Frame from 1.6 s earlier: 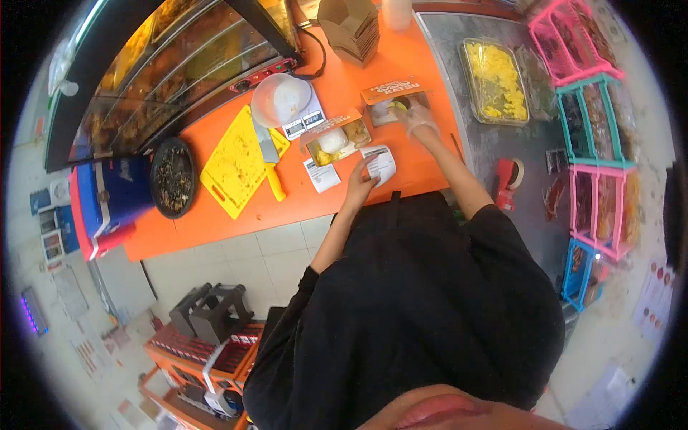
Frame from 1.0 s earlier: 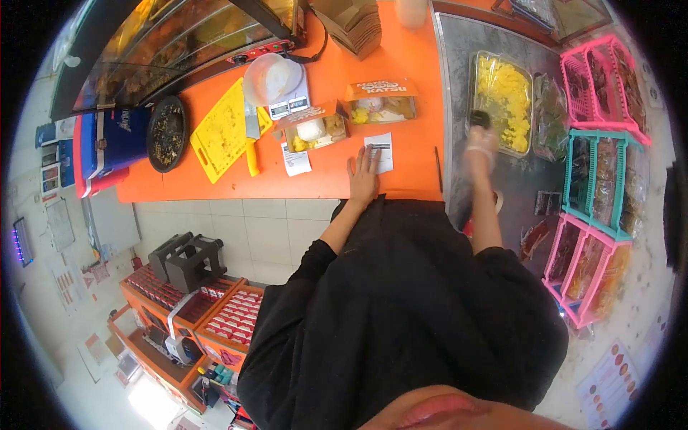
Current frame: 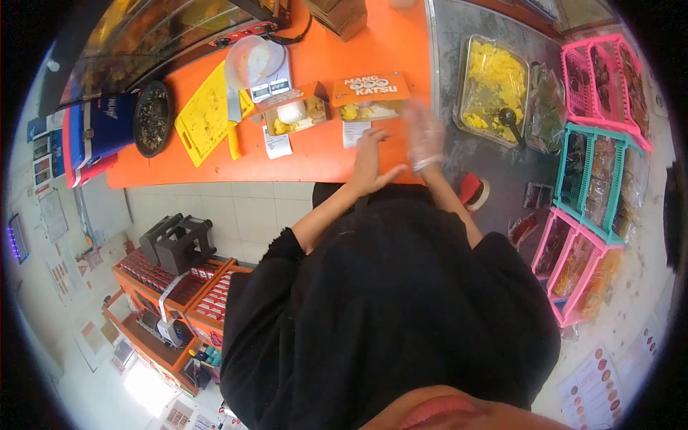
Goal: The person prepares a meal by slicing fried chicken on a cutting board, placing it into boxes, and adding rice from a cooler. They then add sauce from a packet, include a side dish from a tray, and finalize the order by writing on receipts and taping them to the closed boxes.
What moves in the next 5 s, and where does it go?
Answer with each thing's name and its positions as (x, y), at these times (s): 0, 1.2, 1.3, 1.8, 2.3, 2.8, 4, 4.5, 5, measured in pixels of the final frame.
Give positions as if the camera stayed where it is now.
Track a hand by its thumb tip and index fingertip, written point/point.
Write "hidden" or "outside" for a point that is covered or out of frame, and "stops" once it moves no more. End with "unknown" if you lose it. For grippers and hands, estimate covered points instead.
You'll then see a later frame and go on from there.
small packet of greens: hidden hidden hidden hidden (360, 141) hidden (281, 110) stops
small packet of greens: hidden hidden hidden hidden (408, 132) (369, 106) stops
dark brown sauce packet: (536, 201) (536, 201) (536, 201) (536, 201) (536, 201) (536, 201) (535, 198) (515, 207) (328, 224)
dark brown sauce packet: (539, 190) (539, 190) (539, 190) (539, 190) (539, 190) (539, 190) (543, 189) (524, 200) (333, 245)
left hand: (400, 158)/(390, 129) (459, 153)/(460, 134) (459, 155)/(461, 138) (449, 151)/(451, 141) (364, 148)/(361, 137) (288, 114)/(277, 101) (392, 155)/(390, 153) (458, 214)/(480, 190) (333, 235)/(339, 229)
right hand: (411, 110)/(411, 96) (561, 151)/(570, 149) (549, 129)/(568, 121) (548, 123)/(558, 120) (404, 117)/(403, 119) (389, 140)/(399, 135) (527, 191)/(545, 182) (515, 207)/(517, 204) (350, 232)/(361, 228)

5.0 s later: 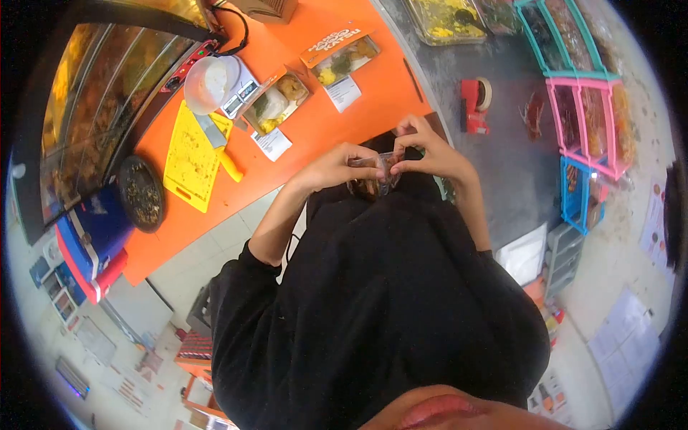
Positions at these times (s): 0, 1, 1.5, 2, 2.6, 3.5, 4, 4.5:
dark brown sauce packet: (365, 181) (467, 228) (509, 272) (529, 250) (498, 232) (540, 248) (534, 272) (529, 279)
dark brown sauce packet: (391, 173) (478, 214) (527, 271) (529, 258) (506, 210) (553, 220) (549, 246) (547, 251)
black-handled scissors: hidden hidden hidden hidden (557, 190) (543, 215) (542, 251) (540, 256)
left hand: (381, 176)/(382, 171) (456, 191)/(452, 165) (506, 241)/(501, 229) (514, 218)/(508, 227) (489, 230)/(491, 205) (527, 228)/(526, 203) (521, 247)/(523, 225) (518, 252)/(521, 225)
right hand: (396, 165)/(404, 157) (474, 190)/(468, 188) (514, 236)/(511, 234) (524, 228)/(523, 223) (560, 196)/(561, 195) (541, 222)/(541, 210) (539, 278)/(540, 242) (538, 283)/(533, 245)

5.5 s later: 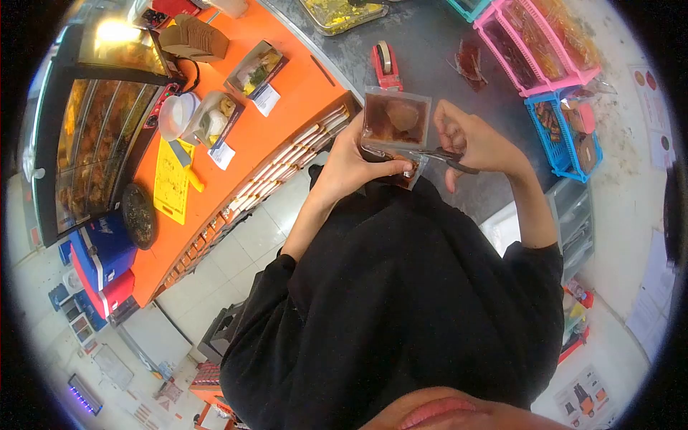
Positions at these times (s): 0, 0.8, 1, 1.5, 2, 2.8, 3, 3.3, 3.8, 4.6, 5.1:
dark brown sauce packet: (389, 168) (392, 169) (384, 168) (289, 152) (241, 126) hidden hidden hidden hidden hidden hidden
dark brown sauce packet: (396, 119) (392, 146) (383, 145) (283, 130) (275, 115) (421, 9) outside hidden hidden hidden hidden
black-handled scissors: (435, 155) (418, 161) (403, 158) (286, 145) (280, 107) (474, 93) (484, 114) (491, 118) (490, 118) hidden hidden
left hand: (408, 159)/(391, 108) (406, 172)/(403, 143) (395, 171)/(393, 143) (284, 157)/(282, 139) (227, 113)/(227, 98) (423, 7)/(430, 9) outside outside (528, 24)/(536, 24) (516, 11)/(528, 12) outside
right hand: (443, 183)/(446, 130) (423, 186)/(418, 136) (407, 184)/(402, 129) (289, 158)/(289, 115) (272, 113)/(278, 99) (462, 93)/(471, 98) (476, 115)/(490, 122) (476, 120)/(493, 123) (483, 125)/(498, 125) (528, 64)/(538, 64) outside

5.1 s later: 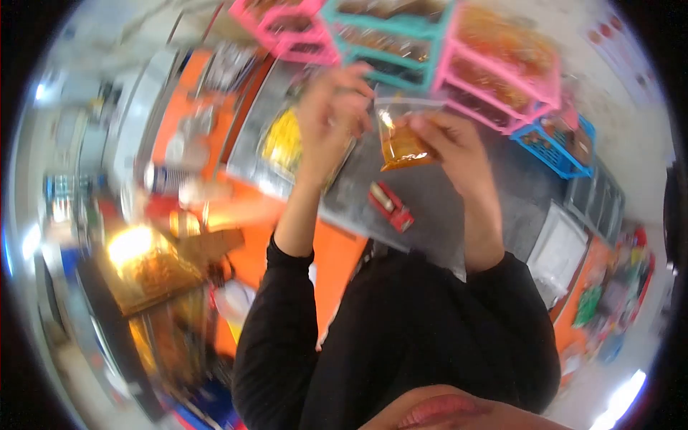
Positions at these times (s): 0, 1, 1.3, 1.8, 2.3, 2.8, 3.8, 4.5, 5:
orange sauce packet: (407, 134) (288, 260) (292, 256) (292, 256) (292, 256) (292, 256) (292, 256) (292, 256) hidden
black pen: hidden (291, 237) (305, 245) (327, 257) (326, 266) (327, 272) (328, 265) stops
left hand: (350, 93)/(359, 85) (315, 295)/(306, 288) (318, 288)/(309, 281) (319, 287)/(313, 279) (319, 286)/(313, 279) (320, 288)/(315, 281) (319, 289)/(313, 282) (267, 282)/(249, 279) (273, 275)/(267, 268)
right hand: (415, 124)/(399, 124) (280, 254)/(276, 257) (293, 236)/(285, 225) (318, 254)/(310, 249) (308, 265)/(312, 266) (308, 273)/(308, 271) (288, 259)/(282, 258) (268, 221)/(263, 214) (282, 234)/(273, 227)

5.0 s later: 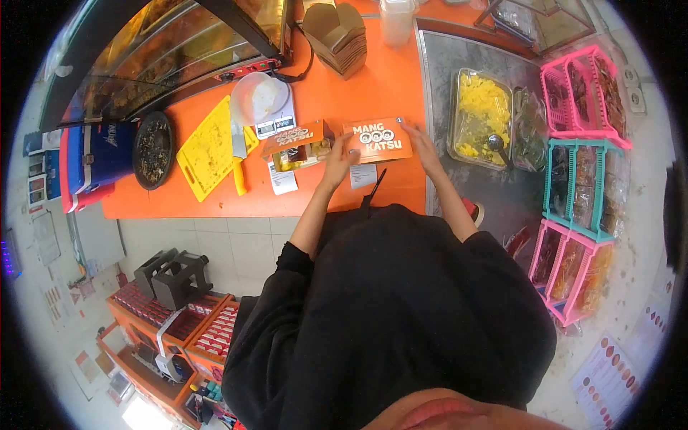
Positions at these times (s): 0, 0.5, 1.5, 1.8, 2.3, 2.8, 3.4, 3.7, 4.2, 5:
white paper receipt: (363, 175) (363, 175) (363, 175) (363, 175) (363, 175) (363, 175) (363, 175) (364, 170) (364, 170) (369, 218)
red tape dispenser: (472, 212) (472, 212) (472, 212) (472, 212) (472, 212) (472, 212) (472, 212) (472, 212) (458, 222) (461, 221)
left hand: (356, 144)/(353, 129) (369, 164)/(374, 124) (387, 152)/(380, 132) (390, 153)/(380, 134) (386, 153)/(380, 132) (379, 154)/(378, 132) (356, 174)/(342, 171) (360, 168)/(346, 166) (299, 189)/(299, 189) (363, 226)/(372, 203)
right hand: (407, 134)/(404, 118) (385, 157)/(371, 122) (479, 231)/(484, 231) (459, 244)/(455, 241) (400, 188)/(392, 195) (384, 151)/(386, 157) (464, 242)/(467, 242) (454, 237)/(451, 236) (440, 239)/(436, 238) (414, 255)/(403, 243)

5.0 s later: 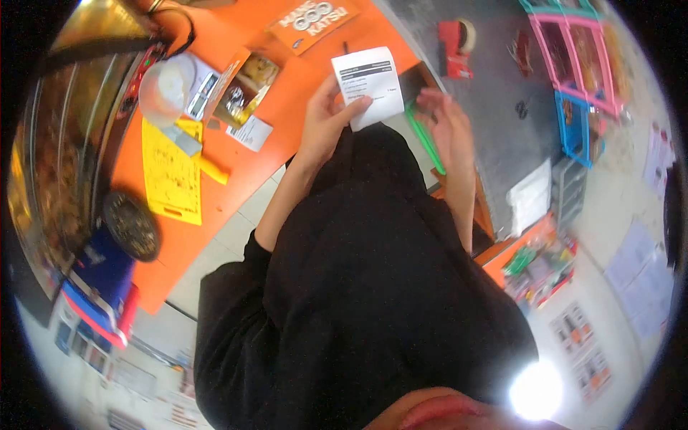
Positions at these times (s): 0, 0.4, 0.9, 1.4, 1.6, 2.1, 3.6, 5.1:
white paper receipt: (369, 87) (440, 111) (501, 130) (514, 89) (496, 68) outside (335, 10) (335, 10)
left hand: (369, 98)/(359, 68) (439, 139)/(433, 68) (492, 143)/(495, 87) (508, 104)/(507, 38) (487, 83)/(499, 58) (437, 13)/outside outside (253, 142)/(231, 142)
right hand: (450, 96)/(427, 92) (551, 109)/(527, 79) (535, 95)/(518, 62) (472, 71)/(470, 67) (461, 64)/(453, 61) (453, 63)/(445, 76) (372, 14)/(378, 14) (374, 58)/(360, 42)

